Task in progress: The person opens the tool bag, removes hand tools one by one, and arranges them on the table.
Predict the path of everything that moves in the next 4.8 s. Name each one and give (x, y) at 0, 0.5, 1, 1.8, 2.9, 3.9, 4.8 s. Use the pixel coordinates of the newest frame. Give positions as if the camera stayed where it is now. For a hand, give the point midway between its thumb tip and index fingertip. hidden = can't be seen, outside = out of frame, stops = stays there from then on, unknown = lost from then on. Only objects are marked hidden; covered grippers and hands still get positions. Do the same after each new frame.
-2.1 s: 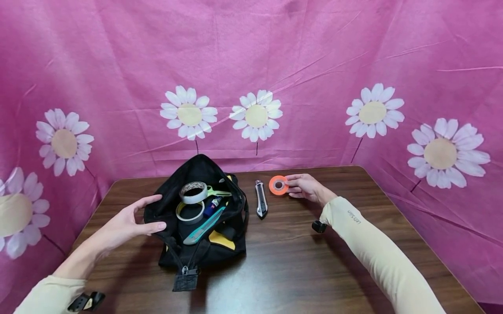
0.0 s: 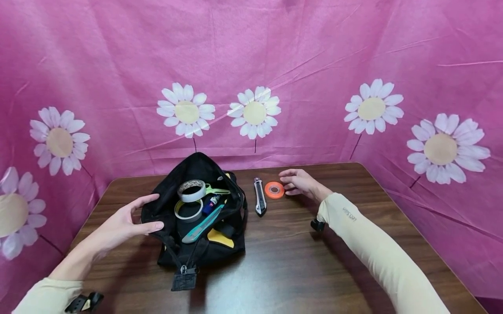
teal utility knife: (203, 225) (203, 225) (203, 225) (203, 225) (203, 225) (203, 225) (193, 233)
right hand: (285, 179) (244, 160) (193, 170) (197, 197) (203, 196) (205, 203) (195, 211)

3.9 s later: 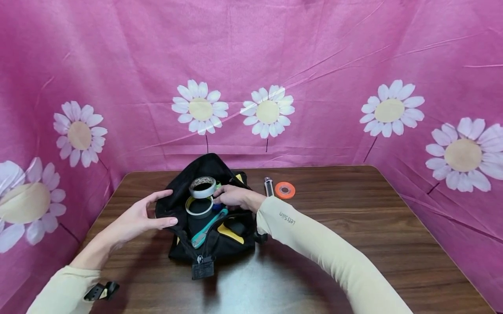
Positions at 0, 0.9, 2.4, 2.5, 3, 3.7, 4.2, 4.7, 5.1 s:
teal utility knife: (209, 228) (206, 230) (198, 216) (199, 214) (201, 208) (208, 199) (223, 195) (235, 190) (267, 182)
right hand: (216, 201) (206, 208) (194, 206) (194, 203) (197, 196) (200, 179) (213, 175) (225, 172) (263, 164)

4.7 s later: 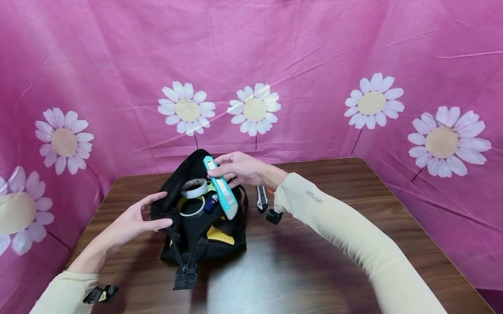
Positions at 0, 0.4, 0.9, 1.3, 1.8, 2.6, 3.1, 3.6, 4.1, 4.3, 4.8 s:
teal utility knife: (221, 188) (254, 179) (288, 183) (292, 183) (293, 188) stops
right hand: (212, 171) (251, 161) (288, 169) (294, 171) (295, 176) (295, 176) (295, 177) (293, 170) (249, 145) (224, 149) (194, 177)

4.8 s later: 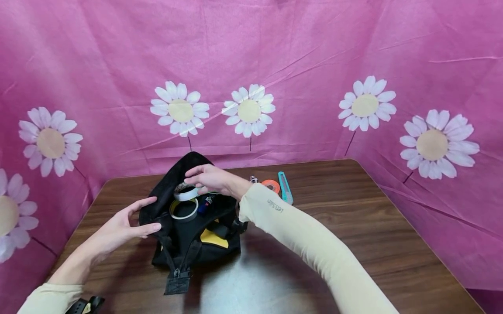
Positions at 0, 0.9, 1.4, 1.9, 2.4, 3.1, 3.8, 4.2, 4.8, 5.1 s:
right hand: (188, 179) (194, 185) (197, 186) (197, 186) (190, 192) (186, 193) (186, 191) (184, 192) (185, 191) (196, 178)

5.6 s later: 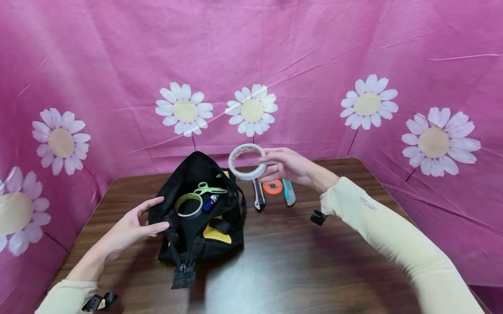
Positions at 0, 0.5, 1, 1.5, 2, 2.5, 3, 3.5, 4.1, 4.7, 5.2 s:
white tape roll: (248, 161) (288, 159) (304, 172) (305, 177) (302, 180) stops
right hand: (261, 156) (305, 159) (324, 174) (323, 179) (321, 179) (323, 177) (323, 176) (301, 156) (237, 145) (191, 165) (191, 182)

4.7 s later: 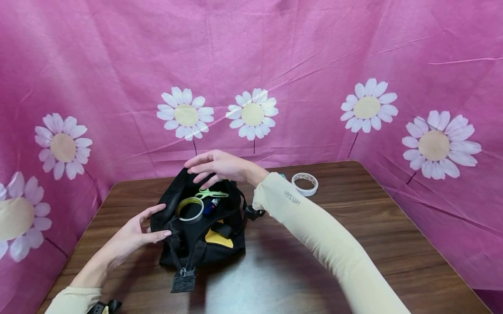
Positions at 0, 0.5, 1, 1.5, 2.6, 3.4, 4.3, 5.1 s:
light green scissors: (211, 194) (211, 194) (211, 194) (210, 193) (197, 201) (192, 206) (205, 211) (266, 181)
right hand: (193, 168) (193, 186) (203, 189) (215, 194) (204, 211) (201, 216) (215, 197) (268, 159)

